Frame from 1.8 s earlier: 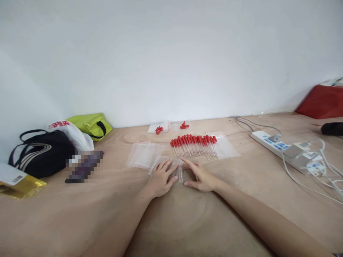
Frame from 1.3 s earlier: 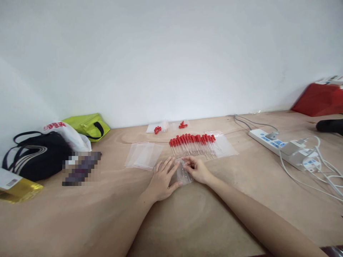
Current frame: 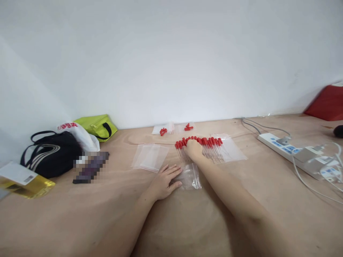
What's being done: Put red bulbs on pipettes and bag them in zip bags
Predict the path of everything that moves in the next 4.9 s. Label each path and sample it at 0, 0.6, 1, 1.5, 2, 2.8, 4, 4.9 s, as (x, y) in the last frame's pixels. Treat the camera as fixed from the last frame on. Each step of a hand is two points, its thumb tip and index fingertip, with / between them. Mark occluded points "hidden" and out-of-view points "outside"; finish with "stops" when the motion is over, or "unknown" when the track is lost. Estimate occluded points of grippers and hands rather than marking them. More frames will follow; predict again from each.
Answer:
pipette with red bulb: hidden (211, 154) (206, 161) (186, 175) stops
pipette with red bulb: hidden hidden hidden hidden hidden (199, 146) (186, 172) (183, 172)
right hand: (185, 146)/(187, 146) (208, 154)/(213, 143) (207, 158)/(211, 152) (195, 175)/(192, 172) (203, 157)/(202, 159) (198, 146)/(198, 137) (194, 171)/(192, 171) (193, 144)/(192, 141)

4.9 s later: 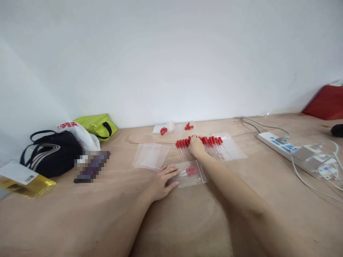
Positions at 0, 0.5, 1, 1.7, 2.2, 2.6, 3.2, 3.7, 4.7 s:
pipette with red bulb: (190, 145) (215, 156) (207, 161) (196, 167) (186, 173) hidden hidden hidden hidden
pipette with red bulb: hidden hidden hidden hidden hidden (198, 145) (208, 147) (211, 159) (197, 172)
right hand: (193, 143)/(192, 140) (214, 155)/(221, 145) (207, 157)/(211, 154) (197, 168)/(200, 166) (200, 166)/(200, 171) (196, 144)/(197, 143) (206, 144)/(207, 142) (209, 157)/(215, 150) (199, 172)/(202, 168)

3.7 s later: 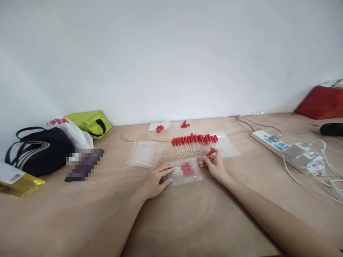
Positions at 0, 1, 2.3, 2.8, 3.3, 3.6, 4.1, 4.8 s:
pipette with red bulb: (205, 157) (192, 170) (183, 176) (183, 176) (183, 176) (183, 176) hidden hidden
pipette with red bulb: hidden hidden (196, 143) (210, 153) (204, 156) (201, 158) (185, 166) hidden
right hand: (203, 155)/(209, 148) (193, 170)/(196, 166) (194, 141)/(194, 143) (206, 156)/(214, 141) (203, 154)/(208, 149) (202, 156)/(206, 152) (193, 166)/(196, 165) (202, 151)/(201, 152)

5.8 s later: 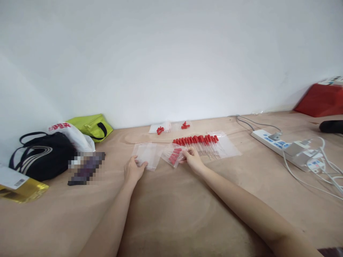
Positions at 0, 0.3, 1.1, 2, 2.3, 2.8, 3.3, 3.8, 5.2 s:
clear zip bag: (173, 155) (163, 153) stops
clear zip bag: (147, 156) (146, 157) (180, 172) (184, 174) (185, 174) (186, 174) (187, 172) stops
pipette with red bulb: hidden hidden hidden hidden hidden hidden (206, 143) (208, 141) (187, 170)
left hand: (145, 161)/(137, 156) (144, 164)/(142, 166) (186, 190)/(188, 179) unknown
right hand: (181, 149)/(187, 152) (168, 154)/(171, 153) (184, 170)/(186, 164) (200, 178)/(198, 174) (202, 193)/(194, 179) (205, 195)/(195, 183) (203, 140)/(204, 137) (208, 136)/(207, 135) (202, 165)/(200, 167)

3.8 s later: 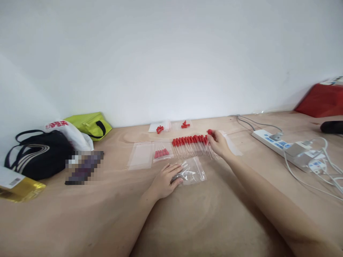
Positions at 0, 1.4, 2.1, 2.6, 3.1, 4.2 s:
pipette with red bulb: (208, 141) (187, 170) stops
pipette with red bulb: hidden hidden (200, 141) (211, 153) (188, 166) (185, 166)
left hand: (182, 180)/(185, 169) (175, 179)/(179, 174) (176, 180)/(177, 177) (176, 179)/(178, 172) (176, 179)/(179, 170) (176, 180)/(182, 171)
right hand: (208, 136)/(207, 135) (202, 165)/(199, 167) (202, 141)/(202, 133) (210, 151)/(216, 147) (195, 166)/(193, 168) (209, 148)/(216, 139)

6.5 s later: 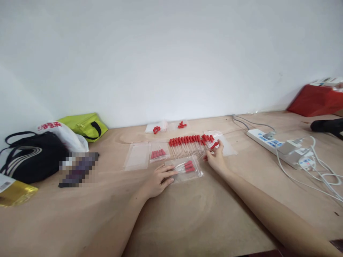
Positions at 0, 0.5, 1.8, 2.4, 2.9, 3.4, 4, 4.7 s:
pipette with red bulb: (208, 151) (193, 158) (182, 163) (180, 164) (180, 164) hidden hidden hidden
pipette with red bulb: hidden hidden hidden (208, 145) (209, 154) (215, 152) (208, 156) (197, 165)
right hand: (206, 151)/(216, 141) (199, 151)/(198, 149) (191, 165)/(187, 164) (208, 144)/(209, 142) (207, 153)/(213, 142) (214, 149)/(221, 143) (208, 153)/(213, 148) (199, 165)/(201, 163)

